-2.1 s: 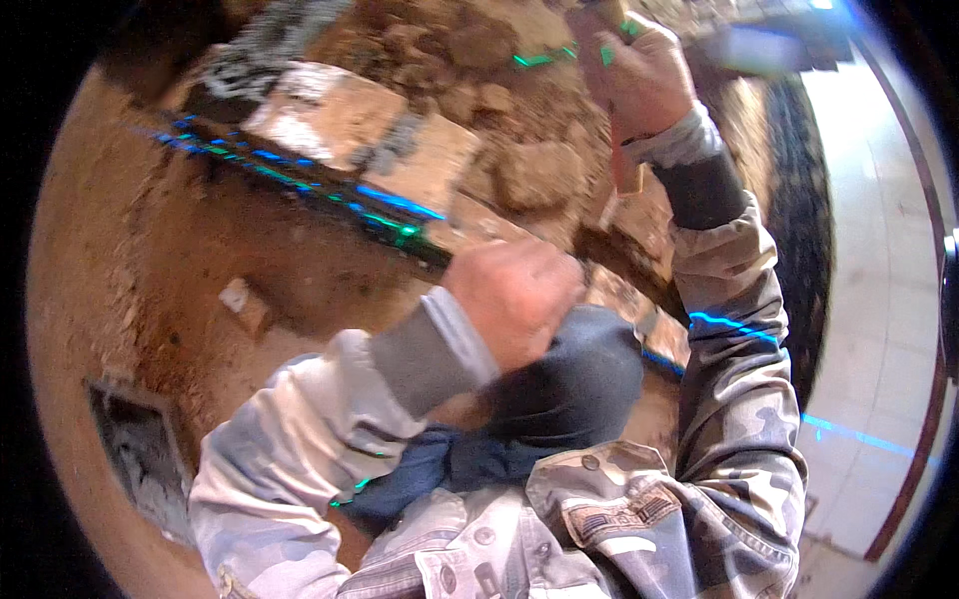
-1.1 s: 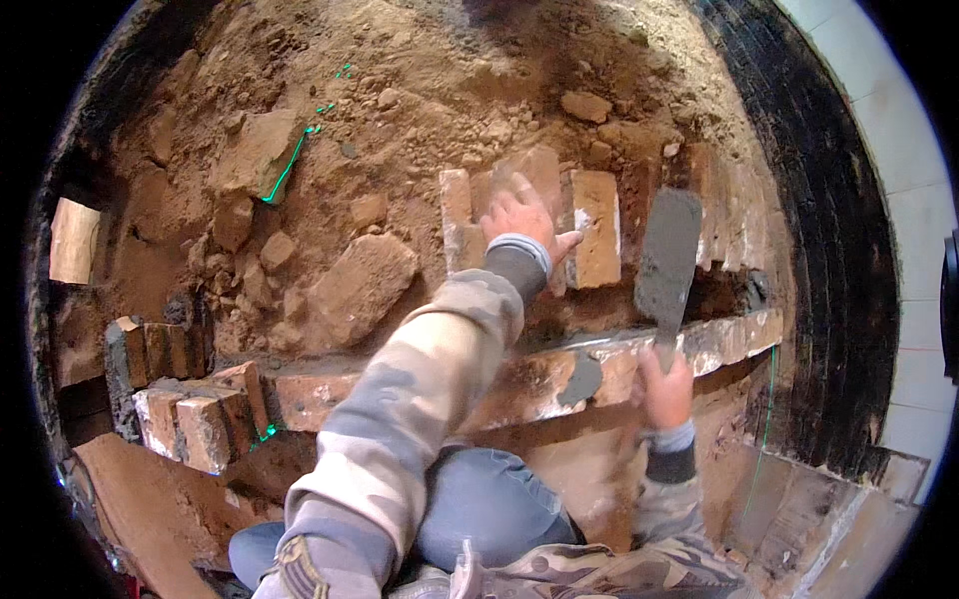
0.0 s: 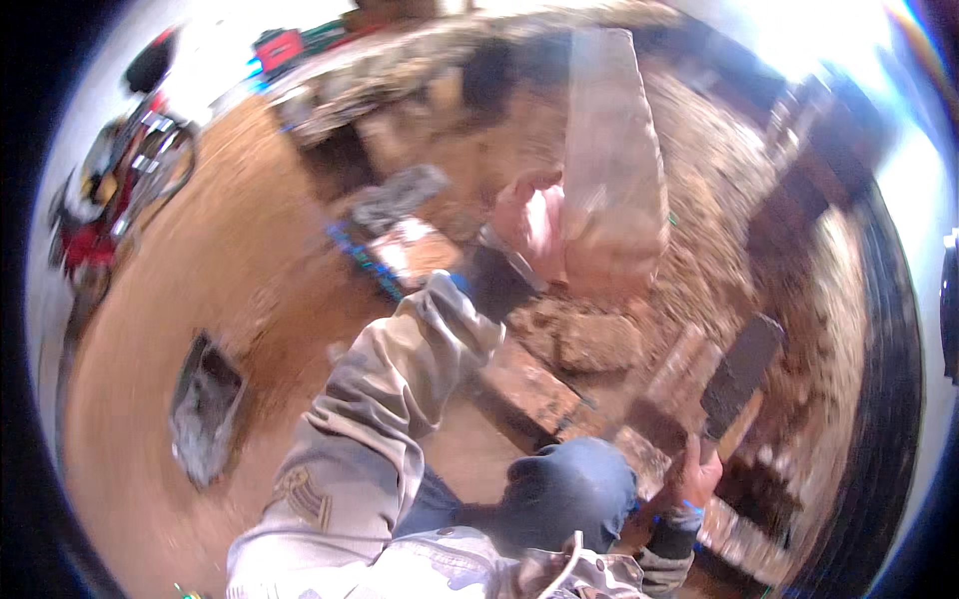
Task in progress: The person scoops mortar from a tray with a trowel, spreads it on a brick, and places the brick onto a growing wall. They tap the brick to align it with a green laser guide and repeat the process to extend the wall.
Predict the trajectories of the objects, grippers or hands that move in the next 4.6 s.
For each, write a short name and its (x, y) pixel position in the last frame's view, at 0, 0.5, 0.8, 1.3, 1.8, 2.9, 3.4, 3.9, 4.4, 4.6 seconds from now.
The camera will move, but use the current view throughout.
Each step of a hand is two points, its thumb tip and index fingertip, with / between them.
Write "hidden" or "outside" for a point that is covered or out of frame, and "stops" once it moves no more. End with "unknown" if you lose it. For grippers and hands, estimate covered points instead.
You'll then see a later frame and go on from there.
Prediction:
steel trowel with wooden handle: (734, 386) (686, 321) (653, 284) (594, 268) (594, 261) (543, 236) (496, 182) (444, 167) (425, 171) (447, 155)
full red brick with white patches: (611, 172) (382, 230) (402, 198) (409, 198) (407, 197) (426, 193) (431, 188) (422, 187) (422, 192) (451, 186)
left hand: (543, 173)/(578, 177) (362, 227)/(368, 200) (392, 211)/(375, 169) (411, 204)/(394, 166) (393, 182)/(361, 169) (371, 192)/(383, 212) (373, 196)/(378, 222) (425, 202)/(397, 255) (409, 202)/(396, 237) (402, 212)/(397, 239)
right hand: (697, 439)/(690, 455) (651, 401)/(646, 409) (617, 379)/(615, 389) (580, 335)/(580, 345) (586, 327)/(588, 340) (553, 295)/(557, 311) (512, 227)/(517, 241) (475, 213)/(486, 223) (463, 218)/(475, 226) (465, 209)/(477, 216)

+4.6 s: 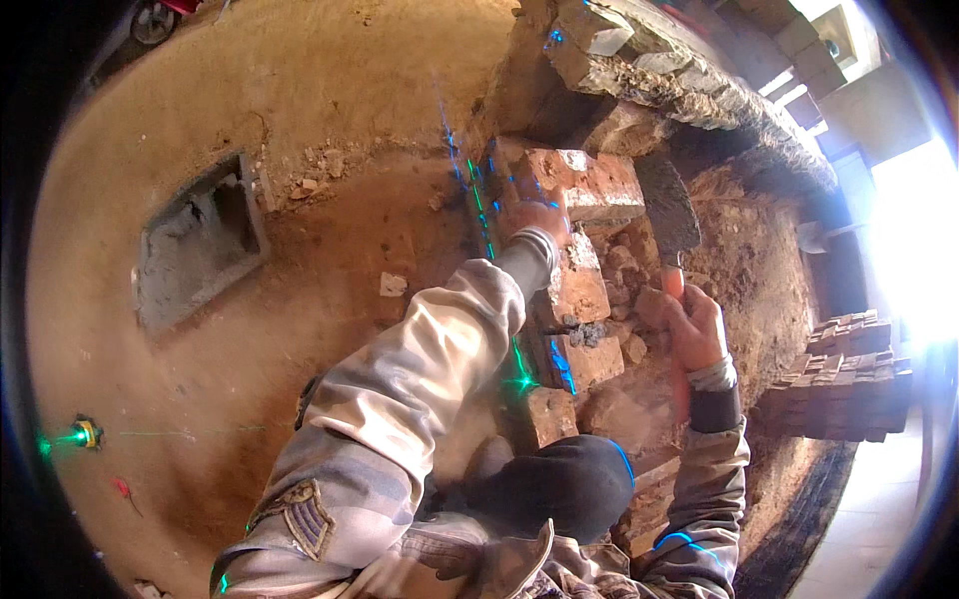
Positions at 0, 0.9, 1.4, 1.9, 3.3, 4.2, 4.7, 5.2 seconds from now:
steel trowel with wooden handle: (670, 217) (643, 207) (638, 194) (627, 190) (643, 187) (622, 256) (672, 227) (609, 236)
full red brick with white patches: (584, 186) (576, 180) (569, 178) (566, 180) (569, 178) (572, 174) (572, 180) (549, 181)
left hand: (535, 184)/(502, 198) (516, 149)/(490, 177) (506, 146)/(483, 171) (523, 149)/(495, 173) (522, 159)/(491, 174) (511, 153)/(490, 181) (525, 161)/(495, 184) (372, 129)/(379, 155)
right hand: (648, 284)/(649, 296) (646, 275)/(649, 276) (644, 259)/(649, 268) (638, 260)/(643, 266) (665, 247)/(675, 263) (656, 297)/(665, 301) (689, 302)/(692, 293) (644, 309)/(652, 311)

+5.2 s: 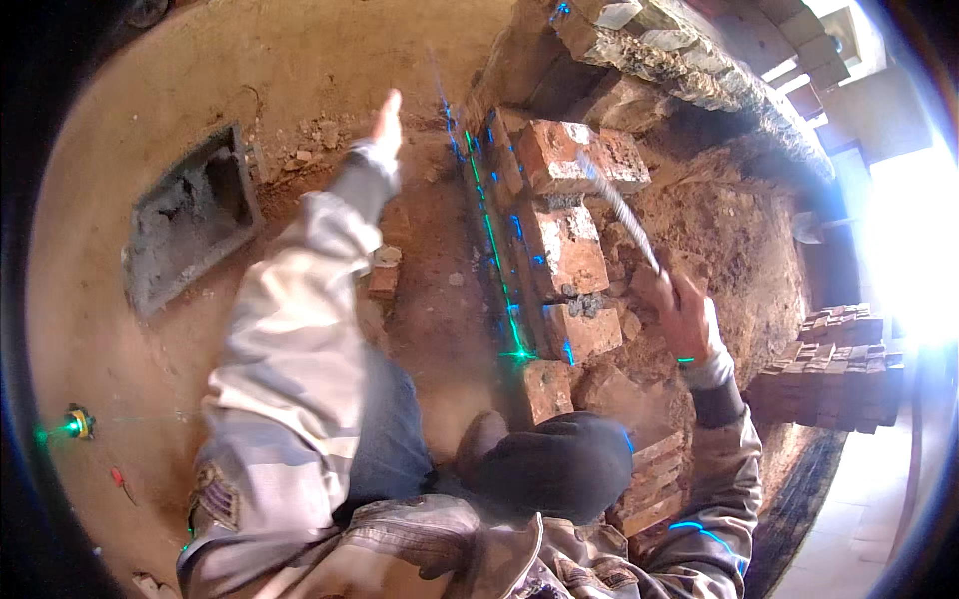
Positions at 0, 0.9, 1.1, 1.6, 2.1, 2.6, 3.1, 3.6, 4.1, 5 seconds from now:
steel trowel with wooden handle: (625, 214) (598, 255) (599, 249) (610, 205) (548, 102) (230, 193) (198, 251) (177, 271) (244, 199) (577, 104)
left hand: (393, 98)/(396, 125) (379, 227)/(397, 246) (380, 231)/(397, 250) (315, 319)/(324, 306) (413, 501)/(395, 442) (263, 438)/(250, 439) (151, 428)/(154, 404) (168, 416)/(166, 381) (175, 362)/(181, 343) (236, 300)/(236, 294)
right hand: (657, 288)/(664, 291) (608, 330)/(625, 332) (610, 321)/(625, 324) (629, 300)/(629, 298) (576, 207)/(581, 218) (260, 186)/(282, 179) (207, 229)/(223, 213) (194, 232)/(215, 226) (305, 198)/(342, 209) (657, 144)/(664, 131)

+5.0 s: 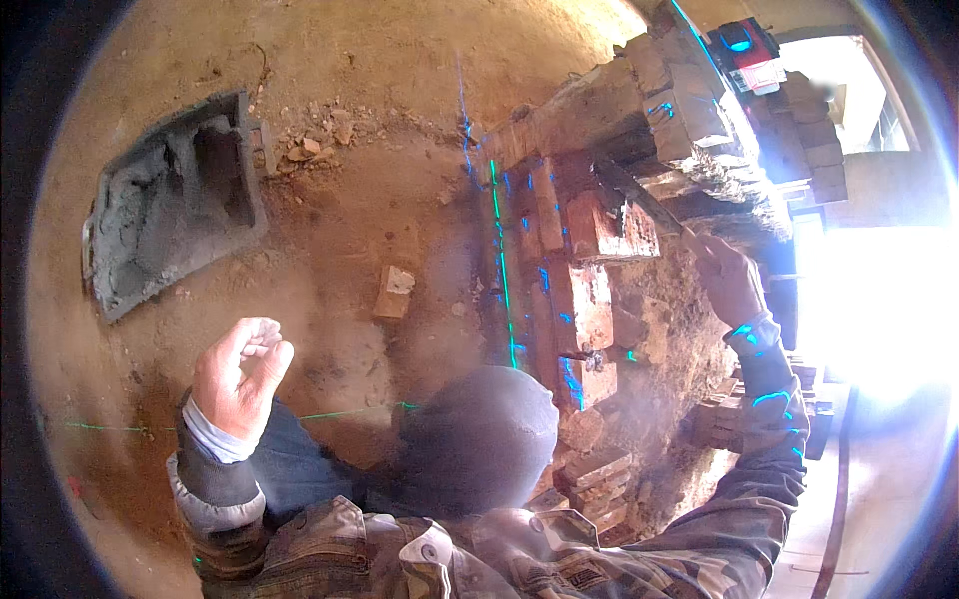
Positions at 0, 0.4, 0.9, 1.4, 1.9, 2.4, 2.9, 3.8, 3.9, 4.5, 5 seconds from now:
steel trowel with wooden handle: (641, 198) (637, 191) (644, 190) (664, 256) (641, 231) (654, 203) (624, 217) (640, 275) (642, 277) (642, 293) (636, 284)
small broken brick piece: (394, 292) (394, 292) (394, 292) (394, 292) (394, 292) (394, 292) (394, 292) (491, 237) (505, 233) (597, 166) (570, 160)
left hand: (284, 346)/(272, 331) (290, 355)/(275, 335) (292, 353)/(275, 332) (285, 357)/(270, 341) (279, 349)/(269, 338) (293, 353)/(267, 321) (394, 317)/(361, 279) (436, 195)/(465, 199) (453, 191)/(479, 196) (562, 130)/(554, 137) (532, 133)/(510, 144)
right hand: (700, 259)/(703, 243) (688, 207)/(671, 191) (707, 204)/(693, 191) (722, 329)/(716, 309) (676, 299)/(677, 276) (689, 286)/(694, 275) (671, 291)/(674, 272) (651, 356)/(644, 367) (651, 361)/(644, 373) (647, 376)/(636, 381) (643, 365)/(633, 370)

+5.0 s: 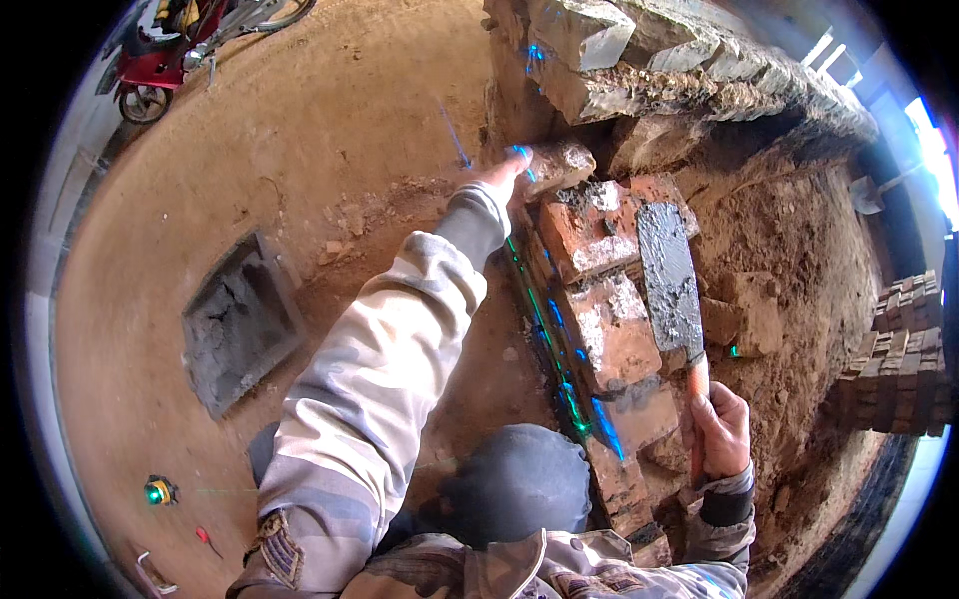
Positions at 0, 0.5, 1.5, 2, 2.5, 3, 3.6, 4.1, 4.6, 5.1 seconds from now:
steel trowel with wooden handle: (671, 288) (680, 250) (629, 197) (629, 187) (613, 196) (604, 199) (536, 288) (531, 203) (623, 218) (619, 222)
small broken brick piece: (551, 168) (579, 173) (543, 178) (538, 175) (521, 179) (498, 191) stops
left hand: (514, 155)/(507, 175) (561, 159)/(505, 166) (558, 182)/(534, 154) (559, 188)/(531, 155) (557, 189)/(529, 156) (440, 331)/(435, 317) (407, 401)/(400, 367) (400, 410)/(395, 376) (399, 406)/(394, 374) (395, 404)/(389, 374)
right hand: (696, 394)/(688, 401) (709, 354)/(691, 371) (668, 288)/(650, 309) (671, 279)/(650, 301) (657, 286)/(638, 306) (646, 291)/(627, 312) (591, 350)/(616, 384) (578, 277)/(594, 293) (661, 301)/(652, 335) (657, 319)/(665, 345)

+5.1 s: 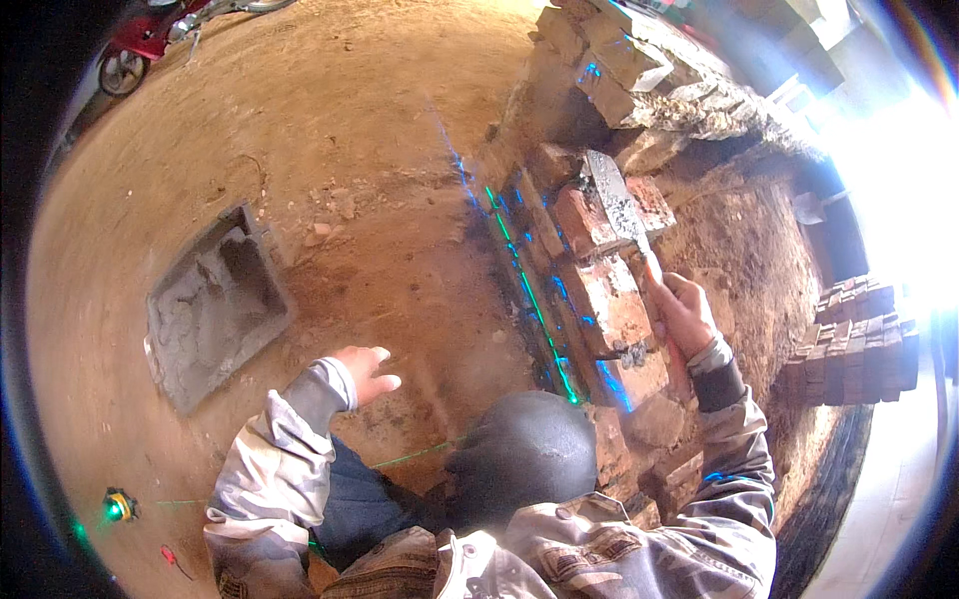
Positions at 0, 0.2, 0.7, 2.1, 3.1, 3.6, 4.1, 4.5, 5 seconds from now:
steel trowel with wooden handle: (617, 205) (607, 213) (602, 204) (220, 254) (226, 343) (233, 336) (226, 349) (218, 339) (341, 327)
left hand: (395, 384)/(381, 356) (394, 384)/(380, 356) (397, 381)/(382, 351) (353, 491)/(330, 451) (305, 503)/(288, 463) (288, 517)/(269, 477) (284, 519)/(264, 487) (318, 525)/(300, 481) (364, 525)/(364, 478)
right hand: (651, 282)/(656, 305) (651, 287)/(659, 308) (645, 274)/(650, 293) (249, 239)/(262, 226) (243, 325)/(253, 309) (256, 315)/(266, 300) (238, 321)/(257, 313) (234, 314)/(262, 312) (409, 368)/(452, 392)

